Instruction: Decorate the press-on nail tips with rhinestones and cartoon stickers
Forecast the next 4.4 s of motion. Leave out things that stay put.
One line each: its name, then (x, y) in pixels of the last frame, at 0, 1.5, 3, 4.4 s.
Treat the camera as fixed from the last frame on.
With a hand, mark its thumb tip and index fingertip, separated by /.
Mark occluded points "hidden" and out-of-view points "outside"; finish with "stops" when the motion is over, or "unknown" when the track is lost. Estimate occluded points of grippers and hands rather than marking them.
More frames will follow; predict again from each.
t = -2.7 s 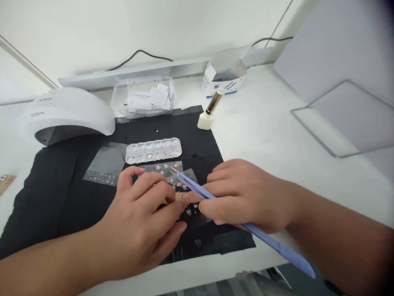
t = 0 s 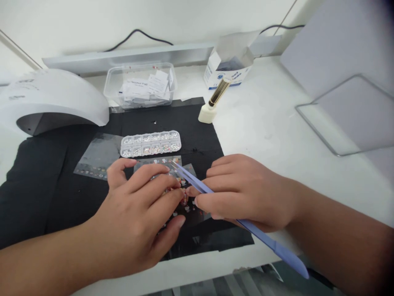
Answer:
left hand: (180, 211)/(185, 198) (180, 223)/(186, 206) (179, 224)/(186, 205) (178, 221)/(185, 203)

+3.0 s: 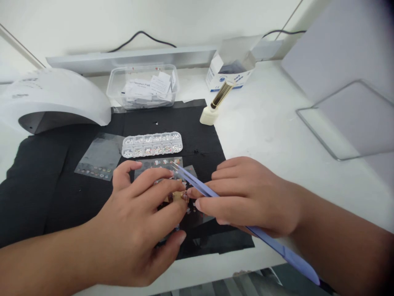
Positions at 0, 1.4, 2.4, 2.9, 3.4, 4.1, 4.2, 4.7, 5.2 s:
purple tweezers: (243, 221) (243, 219) (235, 220) (233, 218) (231, 217) stops
left hand: (181, 226)/(188, 206) (179, 223)/(187, 205) (180, 222)/(189, 202) (180, 221)/(188, 202) stops
right hand: (217, 219)/(205, 209) (218, 217)/(204, 210) (209, 215)/(202, 209) (208, 215)/(200, 209) (208, 214)/(200, 208) (208, 211)/(198, 208) (208, 212)/(198, 208) (208, 211)/(199, 208) (209, 215)/(199, 208)

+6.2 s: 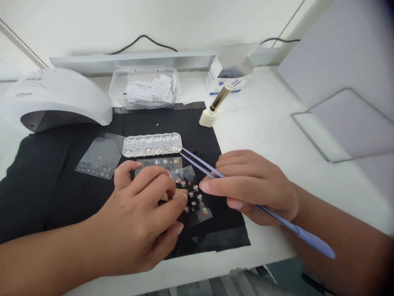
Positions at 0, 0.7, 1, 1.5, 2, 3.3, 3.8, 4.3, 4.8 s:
purple tweezers: (254, 202) (266, 162) (271, 155) hidden (285, 134) (237, 163) (238, 164) (237, 165) (251, 156)
wooden holder strip with nail tips: (165, 193) (162, 194) (161, 197) (153, 203) (155, 201) (156, 194) stops
left hand: (176, 217)/(184, 201) (165, 210)/(168, 210) (156, 198)/(157, 197) (121, 207)/(125, 198) (133, 205)/(136, 199) (127, 215)/(136, 203) unknown
right hand: (231, 204)/(202, 192) (234, 164)/(221, 150) (240, 153)/(237, 130) unknown

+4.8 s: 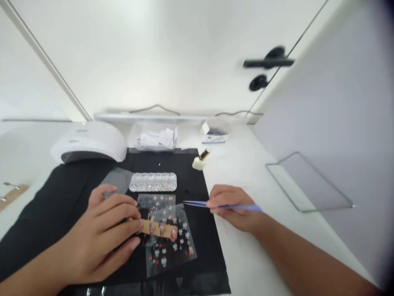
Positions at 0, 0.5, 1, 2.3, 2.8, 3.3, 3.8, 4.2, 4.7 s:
purple tweezers: (222, 206) (200, 207) (190, 202) stops
wooden holder strip with nail tips: (154, 229) (151, 231) (147, 235) (145, 226) (151, 227) (153, 228) stops
small white wipe pad: hidden hidden hidden hidden (185, 230) (177, 226) (176, 227) (178, 228) (179, 230)
left hand: (134, 230)/(145, 228) (130, 232)/(139, 233) (114, 229)/(121, 233) (110, 201)/(117, 202) (136, 245)/(144, 238) (150, 253)/(158, 247) (151, 253)/(159, 247) (154, 255)/(162, 249) (161, 247)/(174, 239)
right hand: (213, 210)/(206, 208) (205, 201)/(191, 197) (246, 171)/(235, 172) (196, 131)/(198, 135) (191, 227)/(183, 231) (182, 225)/(177, 226) (182, 224)/(179, 227) (184, 227)/(183, 228) (184, 231)/(185, 232)

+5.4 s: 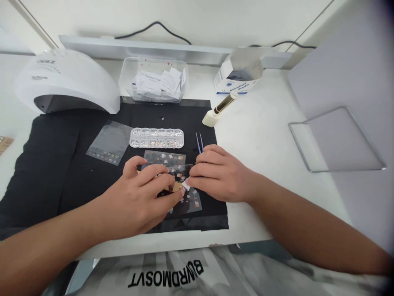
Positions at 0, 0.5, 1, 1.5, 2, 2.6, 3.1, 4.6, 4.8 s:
small white wipe pad: (186, 184) (187, 183) (187, 183) (187, 185) (188, 185) (188, 189) (190, 190) (193, 185) (196, 180)
left hand: (169, 199)/(180, 193) (168, 199)/(181, 193) (168, 199)/(180, 192) (170, 200)/(181, 192) (172, 200)/(182, 193) (172, 201)/(183, 194) (172, 201)/(183, 193) (172, 205)/(184, 194) (173, 207)/(184, 194)
right hand: (191, 182)/(190, 182) (192, 186)/(192, 186) (191, 186)/(192, 187) (193, 188)/(195, 188) (193, 188)/(195, 189) (193, 193)/(197, 193) (193, 192)/(199, 194) (200, 180)/(197, 185) (197, 175)/(198, 176)

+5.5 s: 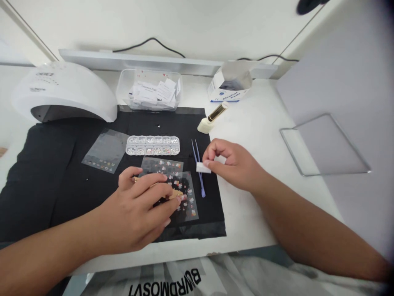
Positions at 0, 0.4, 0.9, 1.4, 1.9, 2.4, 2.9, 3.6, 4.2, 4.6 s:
small white wipe pad: (203, 168) (204, 158) (204, 158) (204, 158) (204, 158) hidden hidden hidden hidden hidden
left hand: (168, 213)/(180, 200) (167, 211)/(179, 200) (167, 210)/(176, 202) (165, 209)/(174, 201) (163, 208)/(173, 199) (162, 205)/(170, 195) (162, 209)/(173, 200) (168, 213)/(178, 204) stops
right hand: (205, 161)/(213, 162) (218, 148)/(220, 151) (193, 194)/(196, 195) (187, 191)/(196, 196) (189, 188)/(195, 192) (195, 186)/(194, 188) (195, 198)/(193, 199) (193, 200)/(187, 202) stops

